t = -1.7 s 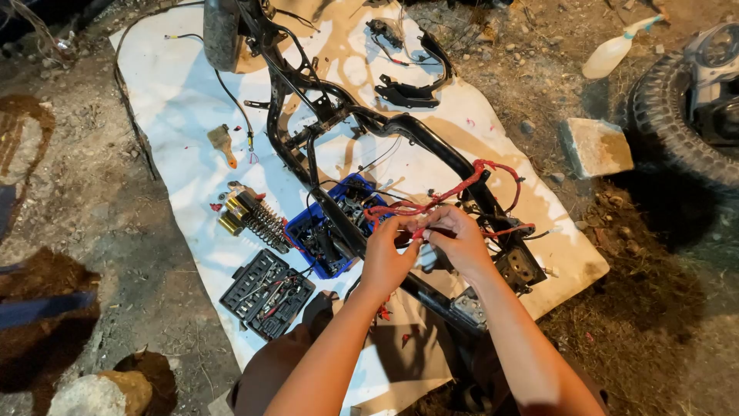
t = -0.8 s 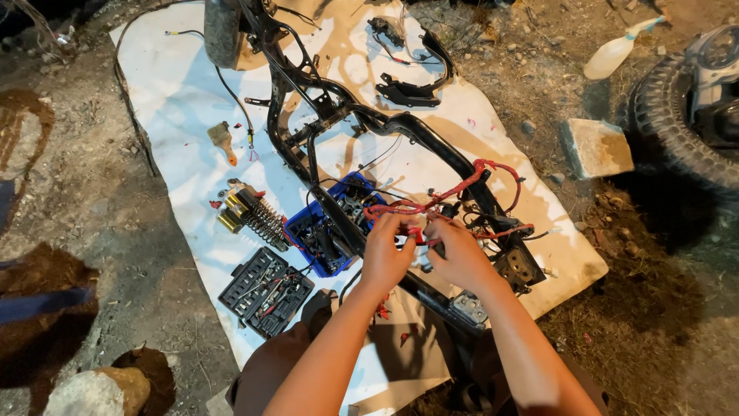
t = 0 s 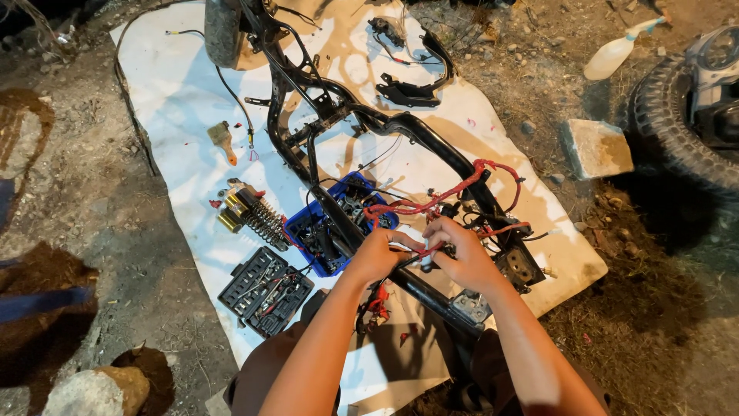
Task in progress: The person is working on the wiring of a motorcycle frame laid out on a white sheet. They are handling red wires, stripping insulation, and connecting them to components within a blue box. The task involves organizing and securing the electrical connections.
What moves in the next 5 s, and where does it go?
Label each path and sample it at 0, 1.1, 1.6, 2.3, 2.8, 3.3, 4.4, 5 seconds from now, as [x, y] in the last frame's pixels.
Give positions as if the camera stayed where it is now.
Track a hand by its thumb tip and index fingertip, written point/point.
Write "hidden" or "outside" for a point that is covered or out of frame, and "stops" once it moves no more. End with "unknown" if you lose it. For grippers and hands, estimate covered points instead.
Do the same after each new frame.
left hand: [414, 258]/[421, 248] [421, 267]/[422, 225] [425, 278]/[425, 229] [421, 274]/[428, 229] [421, 267]/[417, 248] [423, 246]/[412, 240] [407, 234]/[401, 233] [408, 243]/[406, 242]

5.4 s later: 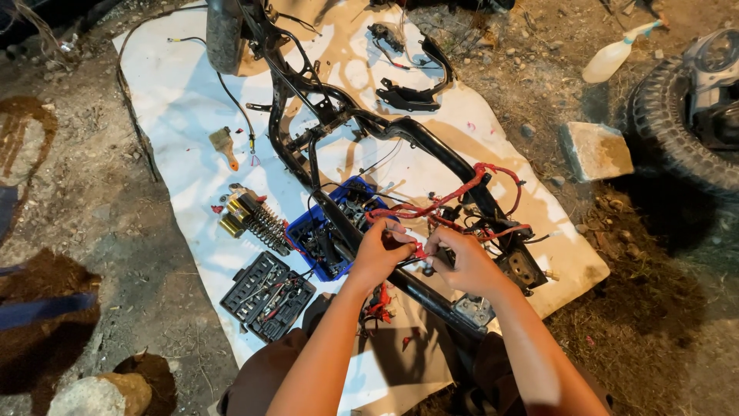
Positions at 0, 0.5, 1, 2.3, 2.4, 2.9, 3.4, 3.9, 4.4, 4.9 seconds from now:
red electrical tape: [417, 248] [417, 250] [417, 249] [431, 251] [432, 249] [434, 244] [425, 249] [429, 248] [429, 245] [420, 250]
left hand: [412, 247]/[402, 232] [415, 251]/[413, 241] [423, 264]/[423, 232] [406, 229]/[413, 214] [401, 228]/[409, 218] [414, 250]/[410, 251] [406, 246]/[403, 248] [411, 253]/[404, 258] [411, 256]/[409, 232] [420, 263]/[421, 244]
right hand: [428, 262]/[431, 251] [426, 259]/[431, 245] [428, 254]/[432, 239] [431, 255]/[428, 250] [434, 252]/[430, 248] [432, 248]/[430, 241] [426, 250]/[426, 249] [429, 248]/[448, 245] [431, 246]/[436, 239] [422, 251]/[430, 248]

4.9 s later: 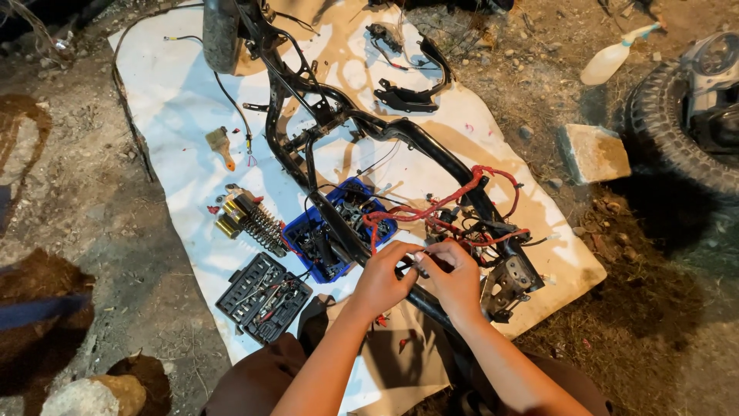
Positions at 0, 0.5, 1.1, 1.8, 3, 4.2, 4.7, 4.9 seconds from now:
red electrical tape: [417, 255] [412, 251] [420, 260] [416, 261] [417, 250] [421, 259] [417, 261] [428, 269]
left hand: [418, 268]/[419, 249] [415, 254]/[413, 247] [415, 256]/[407, 248] [403, 256]/[402, 243] [418, 258]/[416, 244] [413, 250]/[411, 251] [408, 254]/[406, 246] [409, 261]/[410, 256]
right hand: [420, 256]/[427, 253] [440, 268]/[440, 266] [421, 265]/[416, 247] [420, 266]/[419, 264] [424, 249]/[422, 253] [418, 256]/[416, 243] [419, 270]/[416, 269] [433, 270]/[429, 273]

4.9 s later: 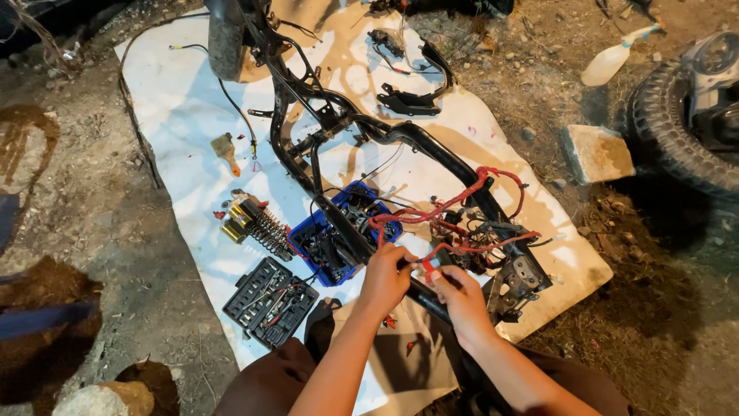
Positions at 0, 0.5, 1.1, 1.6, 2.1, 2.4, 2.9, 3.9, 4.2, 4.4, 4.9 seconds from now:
red electrical tape: [430, 273] [440, 248] [434, 249] [426, 249] [423, 247] [431, 259] [421, 258] [431, 251] [425, 257] [426, 259] [438, 241]
left hand: [410, 265]/[411, 260] [418, 272]/[421, 267] [436, 296]/[425, 250] [421, 258]/[412, 255] [418, 255]/[410, 253] [418, 251]/[411, 251] [411, 251]/[408, 250] [424, 264]/[416, 262] [408, 246]/[401, 249] [405, 248]/[398, 248] [422, 264]/[416, 263]
right hand: [434, 274]/[431, 277] [451, 240]/[448, 245] [440, 239]/[436, 247] [434, 247]/[428, 247] [430, 247]/[450, 260] [450, 269]/[442, 281] [434, 255]/[423, 235] [434, 262]/[430, 247] [431, 267]/[428, 263] [433, 266]/[429, 265] [444, 242]/[441, 241]

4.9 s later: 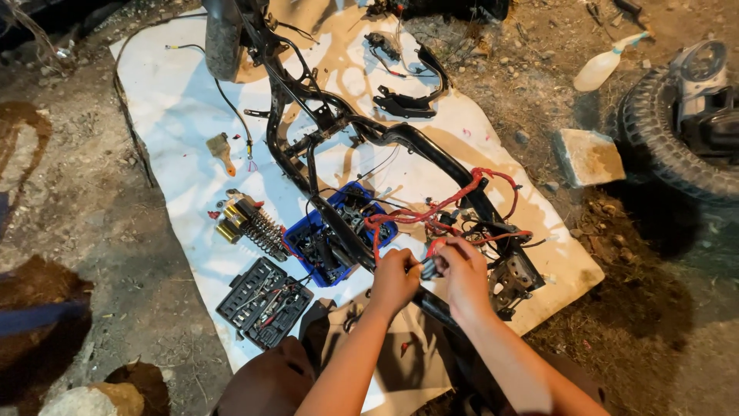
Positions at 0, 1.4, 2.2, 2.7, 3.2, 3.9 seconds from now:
red electrical tape: [436, 245] [418, 245] [408, 244] [418, 251] stops
left hand: [420, 268]/[414, 266] [418, 249]/[416, 240] [414, 248]/[405, 234] [415, 247]/[409, 238] [413, 246]/[397, 212] [422, 258]/[414, 230]
right hand: [442, 246]/[439, 245] [439, 248]/[425, 247] [430, 270]/[426, 254] [430, 263]/[429, 258] [434, 267]/[435, 263] [437, 267]/[437, 264]

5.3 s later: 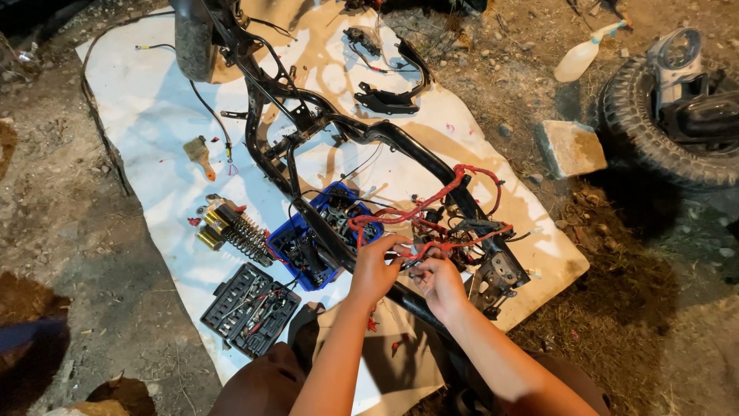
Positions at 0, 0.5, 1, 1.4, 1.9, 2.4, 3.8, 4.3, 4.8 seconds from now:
red electrical tape: [405, 252] [413, 251] [417, 251] [422, 249] [419, 251] [416, 243] [407, 248] [399, 245] [393, 252]
left hand: [402, 258]/[410, 240] [403, 259]/[412, 243] [393, 256]/[400, 227] [415, 267]/[404, 267] [411, 255]/[401, 253] [408, 248]/[398, 251] [402, 274]/[396, 255] [400, 267]/[401, 235] [395, 246]/[396, 241]
right hand: [422, 264]/[427, 253] [420, 247]/[413, 250] [422, 251]/[416, 245] [426, 253]/[417, 244] [426, 247]/[418, 251] [417, 249]/[411, 248] [408, 245]/[407, 248] [398, 249]/[401, 248] [398, 261]/[399, 255]

